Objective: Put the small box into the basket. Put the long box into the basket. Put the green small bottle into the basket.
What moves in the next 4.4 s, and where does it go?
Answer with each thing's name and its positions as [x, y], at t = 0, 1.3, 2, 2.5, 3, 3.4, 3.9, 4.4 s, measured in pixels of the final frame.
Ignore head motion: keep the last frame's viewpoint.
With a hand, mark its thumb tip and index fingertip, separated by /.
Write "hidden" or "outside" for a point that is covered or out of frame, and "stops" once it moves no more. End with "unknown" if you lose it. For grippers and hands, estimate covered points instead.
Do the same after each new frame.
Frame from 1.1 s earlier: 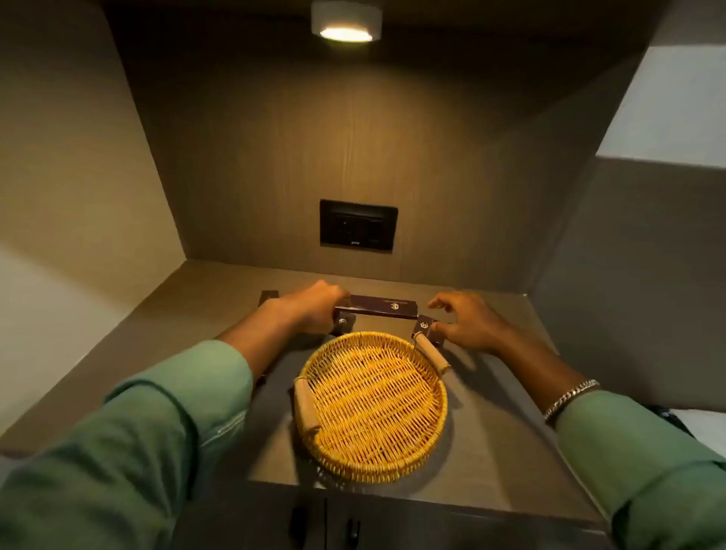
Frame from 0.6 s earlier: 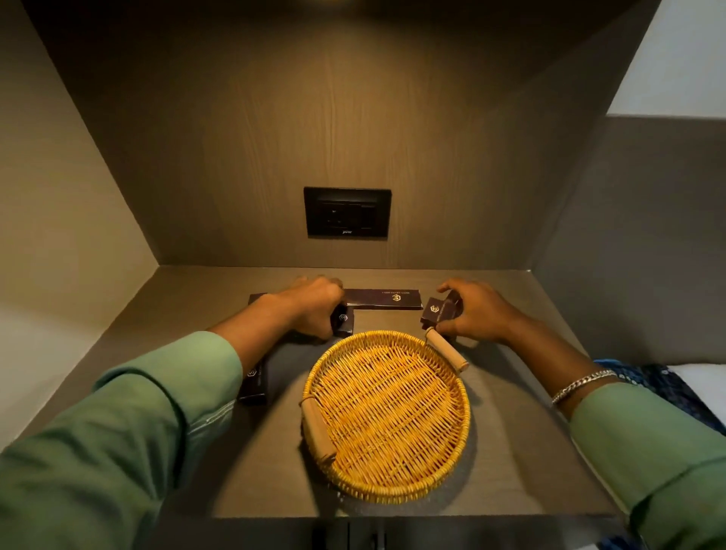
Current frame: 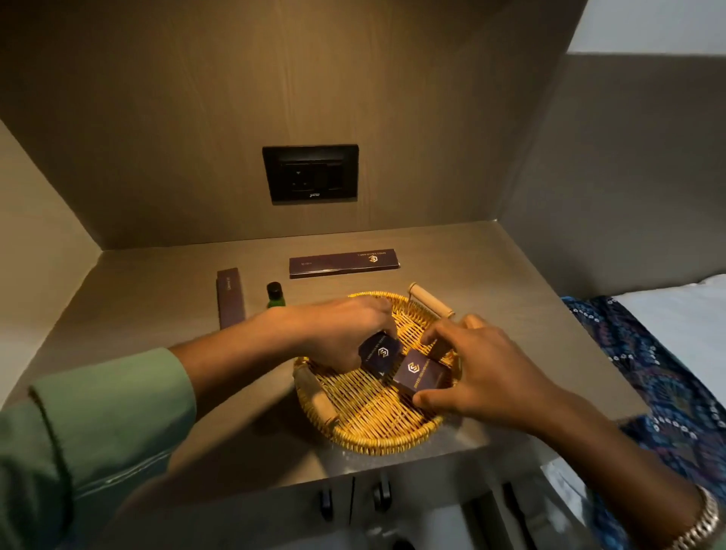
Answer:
small dark purple box: [420, 374] [422, 389] stops
long dark purple box: [231, 308] [235, 322] [341, 369] stops
long flat dark purple box: [344, 263] [331, 245] [375, 299] [386, 319] [390, 326] stops
small green bottle with black cap: [276, 297] [276, 297] [276, 297] [276, 297] [274, 298] [348, 318] [364, 338] [364, 338]
round yellow wicker basket: [375, 374] [375, 374] [375, 374] [375, 374] [375, 374] [375, 374] [375, 374] [336, 344]
left hand: [368, 362]/[400, 332] [237, 268]/[215, 258] [334, 321]/[288, 303] [314, 332]/[292, 315] [348, 406]/[336, 397] [344, 409]/[328, 394] [344, 406]/[311, 395] [259, 337]/[250, 319]
right hand: [412, 407]/[415, 342] [352, 258]/[342, 228] [377, 329]/[368, 279] [354, 311]/[354, 277] [284, 291]/[267, 291] [353, 320]/[336, 313] [387, 292]/[377, 266] [395, 288]/[396, 289]

